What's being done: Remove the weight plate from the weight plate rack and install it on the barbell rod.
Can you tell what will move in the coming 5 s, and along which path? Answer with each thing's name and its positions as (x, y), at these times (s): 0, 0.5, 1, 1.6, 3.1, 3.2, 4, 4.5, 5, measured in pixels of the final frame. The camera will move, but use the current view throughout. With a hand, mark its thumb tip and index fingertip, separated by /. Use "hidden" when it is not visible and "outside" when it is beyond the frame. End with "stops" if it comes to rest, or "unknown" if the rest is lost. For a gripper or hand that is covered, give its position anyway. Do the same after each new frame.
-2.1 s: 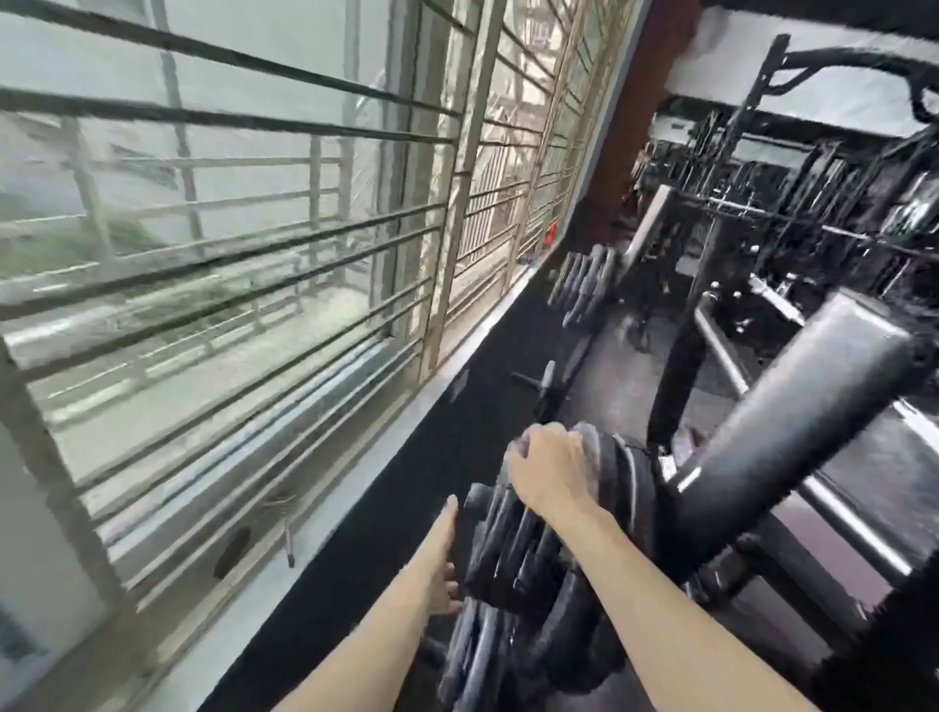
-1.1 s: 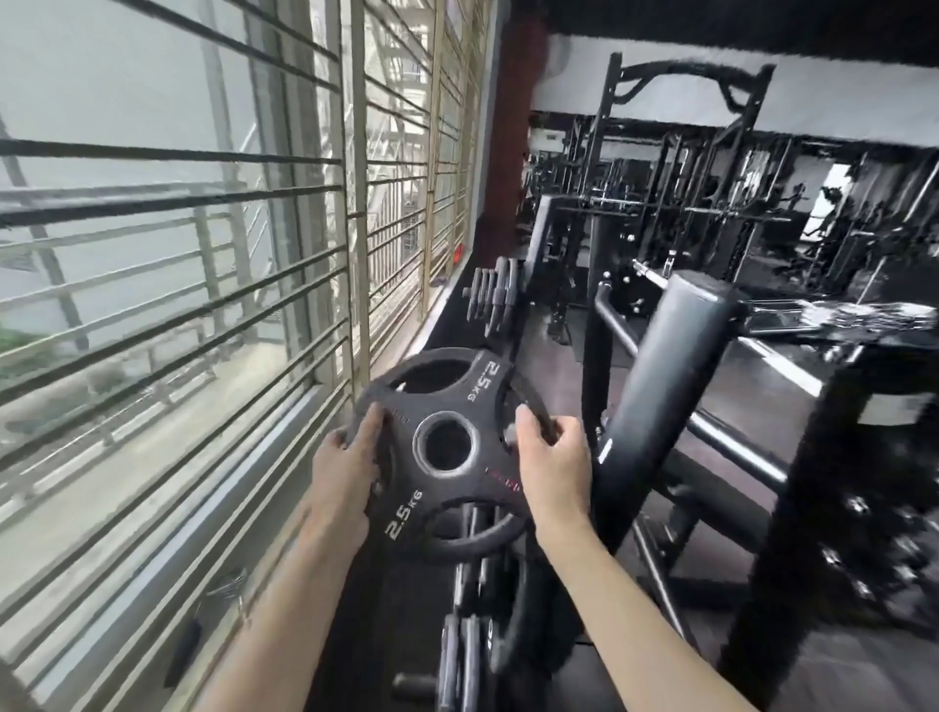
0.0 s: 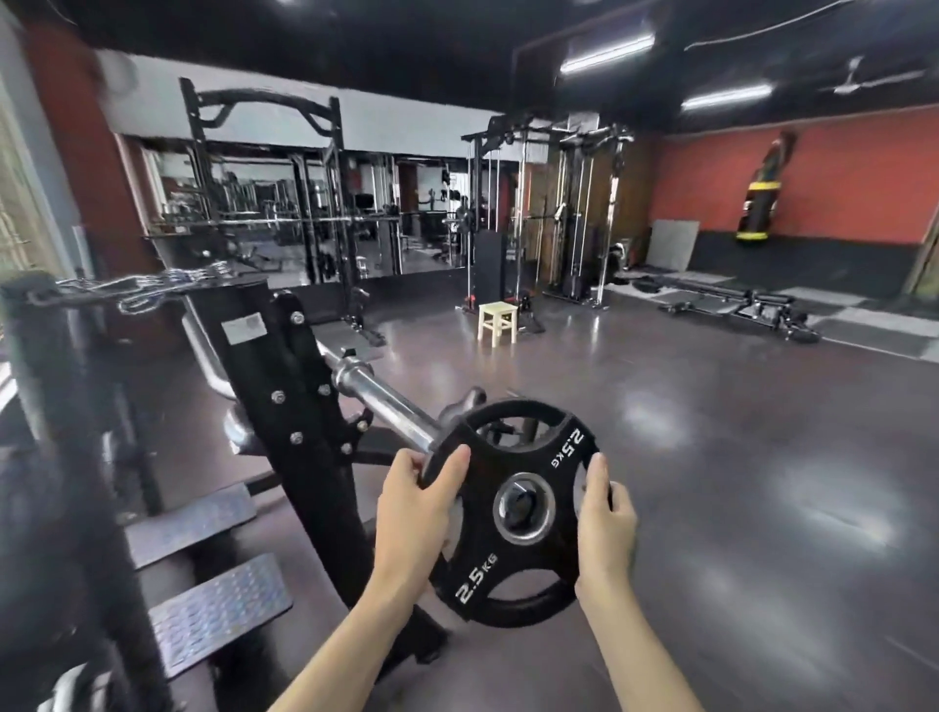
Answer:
black 2.5 kg weight plate: (521, 509) (526, 512) (455, 456) (371, 391) hidden hidden hidden (354, 373) (354, 373)
black 2.5 kg weight plate: hidden hidden hidden hidden outside outside outside outside (405, 469)
left hand: (463, 443)/(447, 469) (502, 456)/(473, 476) (451, 412)/(412, 420) (344, 358)/(316, 368) outside outside outside outside (328, 403)/(341, 440)
right hand: (601, 456)/(577, 483) (595, 464)/(555, 486) (494, 446)/(489, 471) (413, 349)/(431, 387) outside outside outside outside/(2, 371) (511, 366)/(507, 422)

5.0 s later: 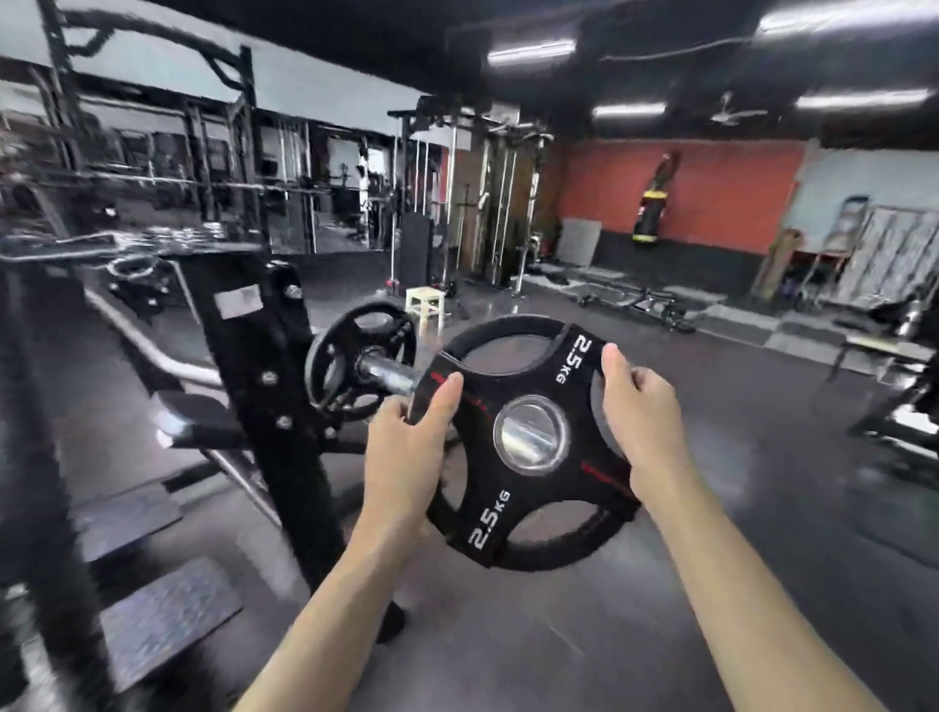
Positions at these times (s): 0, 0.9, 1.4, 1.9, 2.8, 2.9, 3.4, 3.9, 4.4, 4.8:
black 2.5 kg weight plate: (531, 437) (586, 478) (540, 454) (464, 418) (379, 366) (380, 367) (378, 357) stops
left hand: (455, 377)/(443, 415) (578, 428)/(549, 440) (550, 416)/(518, 419) (455, 400)/(410, 392) (367, 332)/(332, 348) (365, 334)/(333, 349) (27, 478)/(70, 494) outside outside outside
right hand: (613, 342)/(606, 393) (636, 395)/(592, 443) (586, 386)/(545, 425) (493, 342)/(476, 382) (423, 319)/(419, 344) (426, 317)/(425, 344) (189, 386)/(188, 398) outside outside outside

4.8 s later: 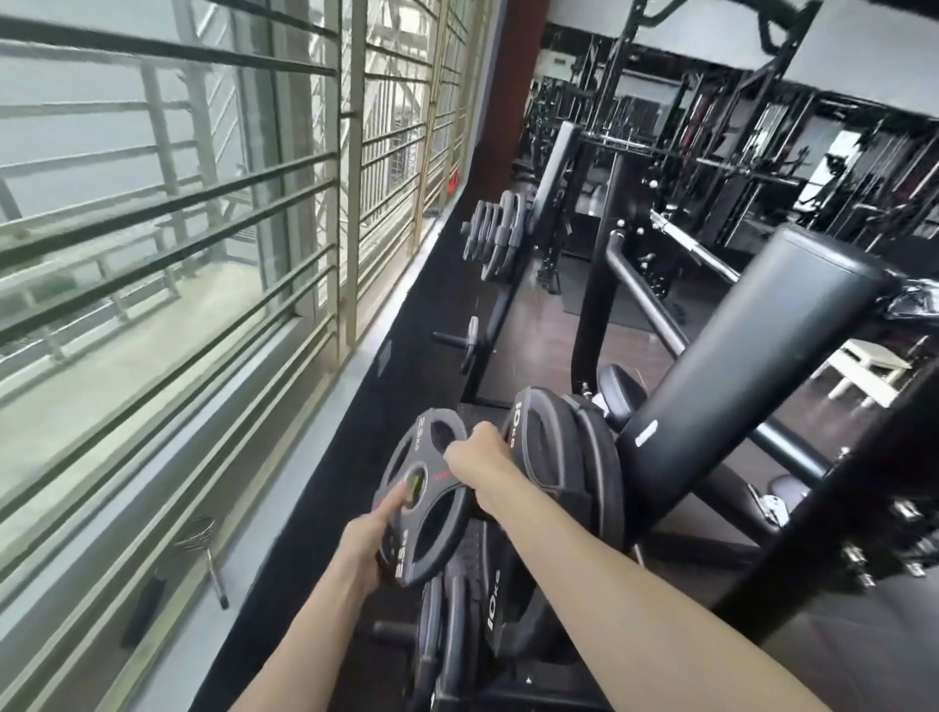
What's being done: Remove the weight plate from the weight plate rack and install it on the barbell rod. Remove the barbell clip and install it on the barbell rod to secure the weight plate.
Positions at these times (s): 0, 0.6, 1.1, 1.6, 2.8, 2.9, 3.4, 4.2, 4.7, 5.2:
black 2.5 kg weight plate: (425, 496) (714, 438) hidden hidden outside outside outside outside stops
left hand: (418, 483)/(420, 520) (612, 340)/(581, 373) unknown
right hand: (458, 450)/(470, 441) (835, 394)/(824, 427) unknown

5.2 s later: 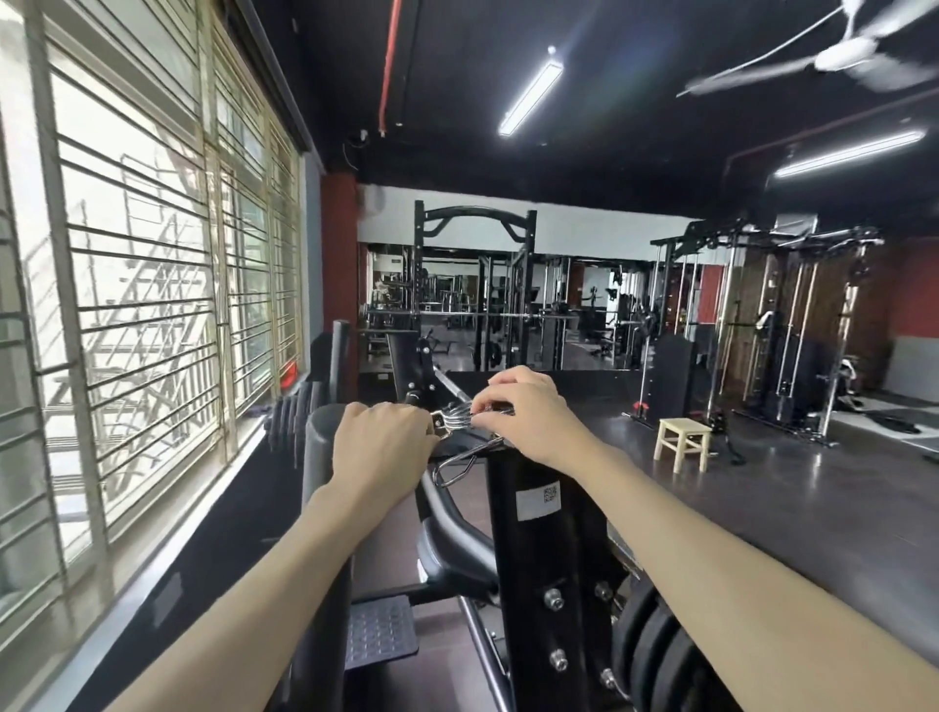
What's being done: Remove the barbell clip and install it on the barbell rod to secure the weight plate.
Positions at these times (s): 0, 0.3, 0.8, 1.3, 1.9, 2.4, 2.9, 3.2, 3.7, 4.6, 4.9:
chrome spring barbell clip: (452, 420) (478, 344) (724, 459) outside outside outside outside outside outside outside outside
left hand: (435, 425)/(419, 434) (451, 351)/(440, 367) (703, 538)/(721, 539) unknown
right hand: (471, 414)/(469, 415) (500, 321)/(493, 304) (783, 503)/(767, 552) unknown

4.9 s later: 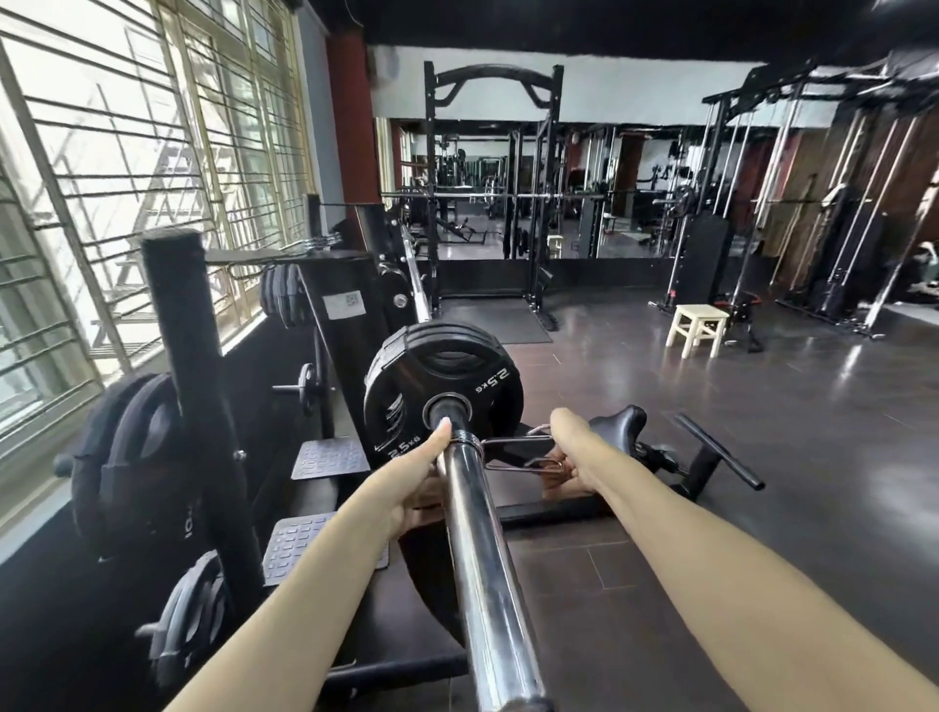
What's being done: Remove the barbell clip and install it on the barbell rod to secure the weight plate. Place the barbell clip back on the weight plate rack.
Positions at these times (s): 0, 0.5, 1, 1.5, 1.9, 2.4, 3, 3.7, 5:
chrome spring barbell clip: (481, 448) (473, 408) (464, 412) (464, 412) (464, 412) (464, 412) (464, 412) hidden hidden
chrome spring barbell clip: (311, 245) (311, 245) (311, 245) (311, 245) (311, 245) (323, 244) (410, 193) (818, 305) (795, 273)
left hand: (458, 422)/(467, 473) (453, 389)/(455, 422) (400, 335)/(378, 348) (423, 349)/(383, 327) (422, 351)/(383, 328) (330, 237)/(306, 222) (419, 190)/(410, 199) (832, 272)/(854, 290) (817, 241)/(803, 253)
right hand: (558, 429)/(532, 441) (535, 395)/(516, 412) (496, 333)/(514, 327) (452, 344)/(472, 319) (451, 344)/(469, 322) (426, 285)/(423, 303) (457, 269)/(463, 254) (883, 324)/(855, 334) (806, 257)/(797, 264)

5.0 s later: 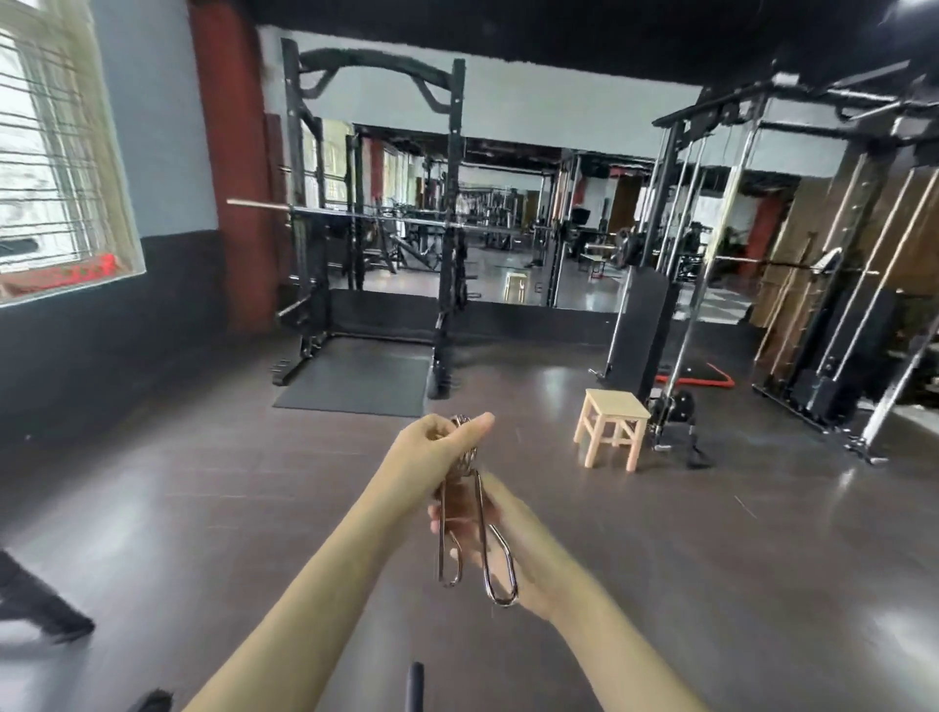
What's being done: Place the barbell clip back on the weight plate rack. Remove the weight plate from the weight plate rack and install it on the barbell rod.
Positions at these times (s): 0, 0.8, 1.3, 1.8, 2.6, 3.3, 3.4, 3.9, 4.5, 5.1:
chrome spring barbell clip: (469, 492) (356, 302) (203, 272) outside outside outside outside outside outside hidden
left hand: (493, 414)/(458, 444) (349, 298)/(353, 292) (188, 258)/(194, 266) outside outside outside outside outside outside outside
right hand: (461, 462)/(427, 487) (348, 298)/(364, 307) (208, 265)/(210, 281) (15, 209)/(13, 225) outside outside outside outside outside outside

